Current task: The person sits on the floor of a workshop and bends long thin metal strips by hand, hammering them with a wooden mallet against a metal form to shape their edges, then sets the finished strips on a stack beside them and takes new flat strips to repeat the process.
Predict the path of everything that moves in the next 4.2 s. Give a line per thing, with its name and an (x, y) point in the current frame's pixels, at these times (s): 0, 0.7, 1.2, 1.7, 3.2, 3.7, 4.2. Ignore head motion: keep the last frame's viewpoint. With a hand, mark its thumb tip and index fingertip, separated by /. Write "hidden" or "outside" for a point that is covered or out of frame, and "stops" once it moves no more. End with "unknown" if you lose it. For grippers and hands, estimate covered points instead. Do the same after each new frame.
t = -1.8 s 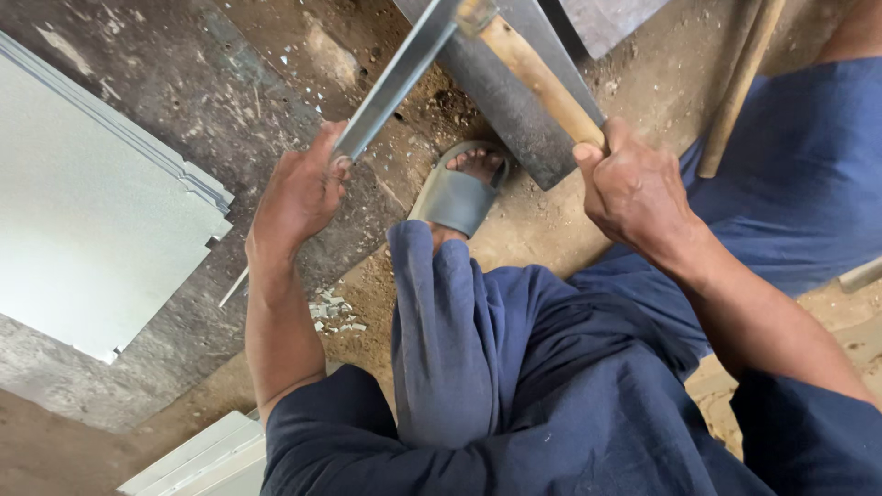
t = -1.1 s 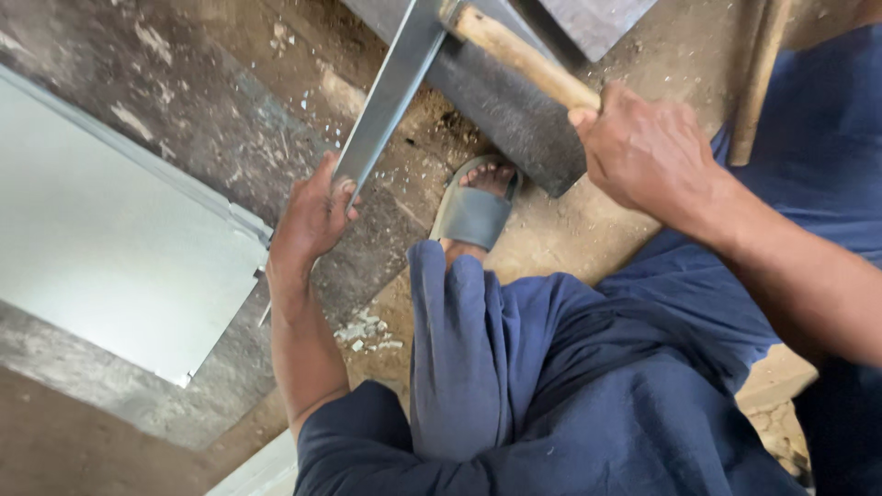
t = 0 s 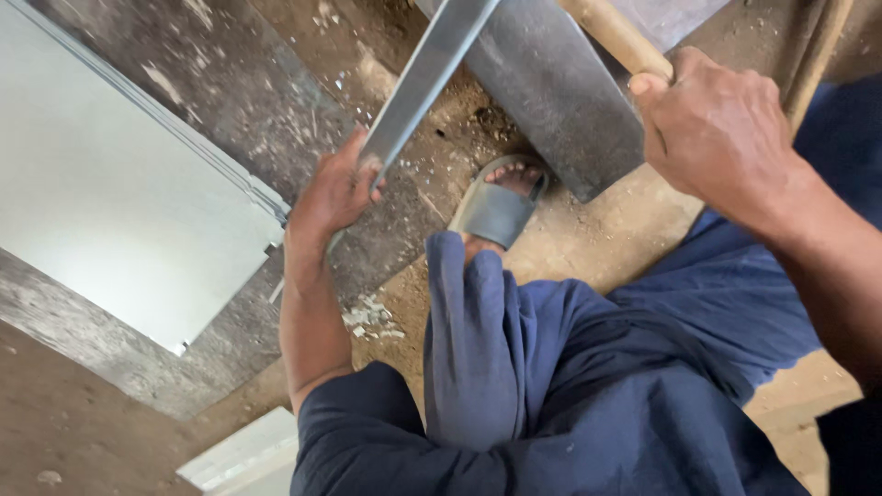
long galvanized metal strip: (416, 91) (408, 96) (406, 96) (369, 72) outside outside outside
small metal-headed hammer: (617, 34) (604, 30) (562, 47) (731, 68) (553, 244) stops
wooden mallet: (823, 48) (823, 48) (823, 48) (823, 48) outside outside hidden
left hand: (377, 162)/(377, 127) (377, 160)/(369, 121) (374, 155)/(377, 130) (350, 155)/(342, 117) outside outside outside
right hand: (633, 87)/(665, 100) (615, 84)/(656, 103) (606, 109)/(650, 126) (702, 157)/(698, 198) outside (625, 3)/(635, 33) outside

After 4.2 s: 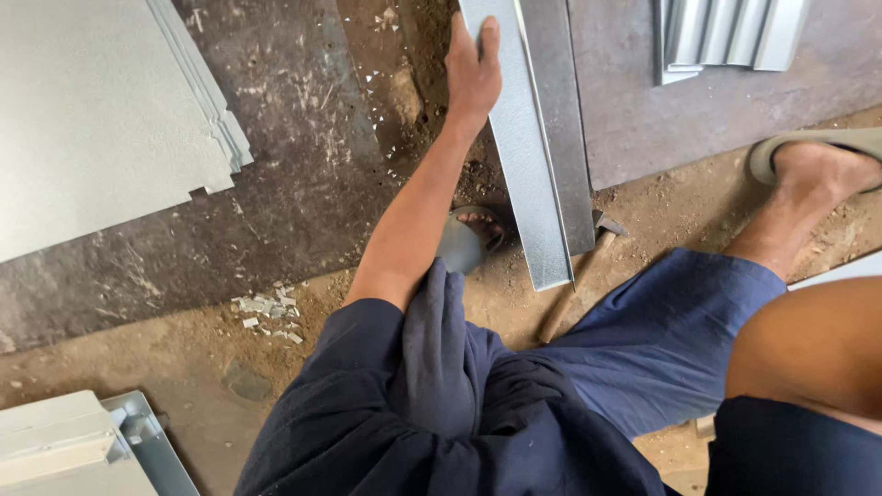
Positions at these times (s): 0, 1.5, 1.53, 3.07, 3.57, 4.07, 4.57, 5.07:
long galvanized metal strip: (514, 96) (517, 94) (518, 92) hidden hidden (523, 145) (512, 82) (515, 111)
wooden mallet: hidden (567, 7) (568, 4) (583, 110) (620, 182) (596, 179) (597, 88) (643, 126)
left hand: (493, 13)/outside outside outside/(486, 0) unknown
right hand: outside/(858, 58) (581, 34)/(568, 82) (579, 35)/(567, 83) (591, 178)/(590, 209) (594, 224)/(584, 248) (599, 250)/(601, 271) (598, 149)/(583, 176) (604, 159)/(593, 191)

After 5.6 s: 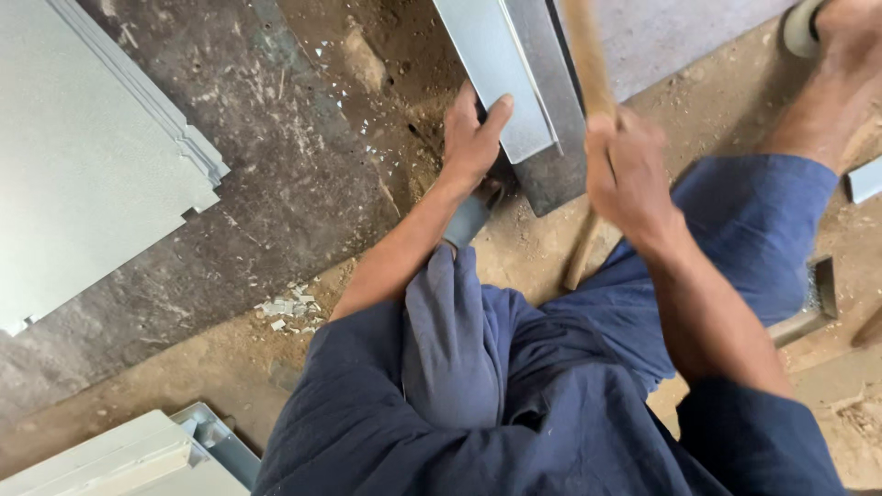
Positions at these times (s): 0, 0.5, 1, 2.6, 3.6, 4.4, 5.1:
long galvanized metal strip: (485, 41) (498, 82) (515, 124) (489, 43) (707, 388) outside outside
wooden mallet: (584, 48) (587, 111) (611, 181) (664, 135) stops
long thin metal wire: hidden hidden hidden hidden hidden (426, 146) (391, 118)
left hand: (509, 100)/(498, 76) (505, 105)/(493, 80) (503, 109)/(494, 102) outside outside (263, 75)/(260, 56) (349, 74)/(322, 49)
right hand: (592, 130)/(594, 155) (607, 184)/(610, 208) (611, 232)/(613, 241) (565, 232)/(595, 185) outside/(790, 472) outside unknown

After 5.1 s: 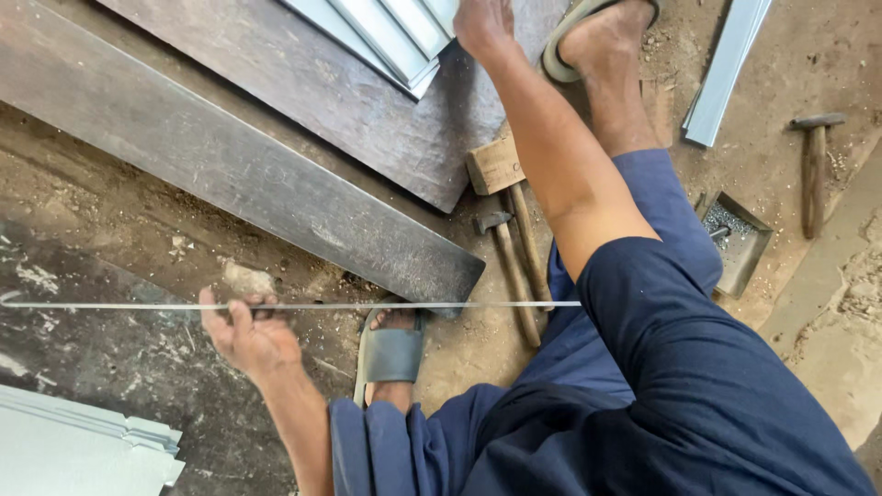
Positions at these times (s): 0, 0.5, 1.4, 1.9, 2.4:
long thin metal wire: (289, 306) (302, 317) (92, 305) (268, 270) (381, 264)
long galvanized metal strip: (438, 17) (397, 107) (308, 305) (288, 226) (336, 215)
left hand: (232, 299)/(202, 290) (202, 354)/(160, 362) (249, 269)/(230, 266) (259, 203)/(206, 215) (285, 235)/(248, 224)

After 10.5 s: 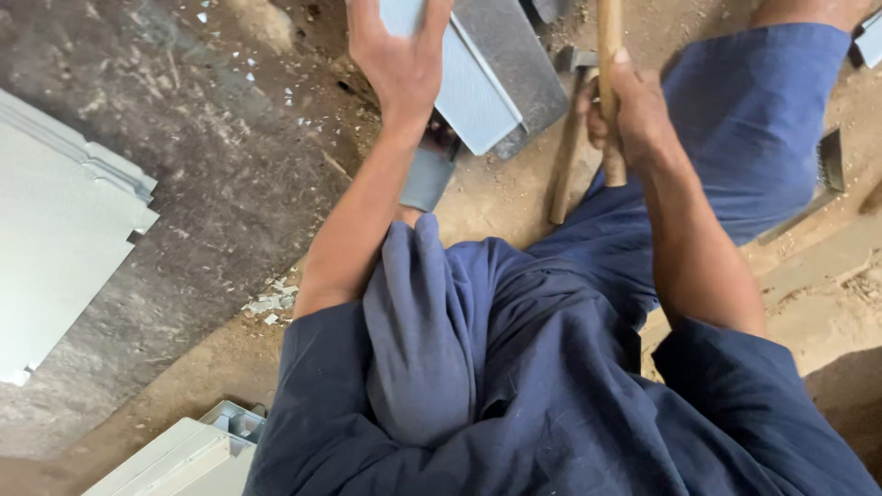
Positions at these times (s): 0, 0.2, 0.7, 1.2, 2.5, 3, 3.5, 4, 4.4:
small metal-headed hammer: (568, 138) (568, 138) (635, 115) (748, 182) (664, 291) (664, 291) hidden hidden hidden
wooden mallet: (609, 34) (580, 56) outside outside outside outside outside outside outside
long galvanized metal strip: (448, 62) (429, 49) outside outside outside outside outside outside outside
left hand: outside (447, 39)/outside (322, 201)/(311, 171) (319, 247)/(354, 214) outside outside outside outside outside
right hand: (623, 57)/(594, 100) (590, 103)/(605, 111) (580, 111)/(583, 111) (737, 112)/(719, 115) (640, 139)/(637, 147) (555, 62)/(573, 55) (557, 28)/(560, 63) outside outside

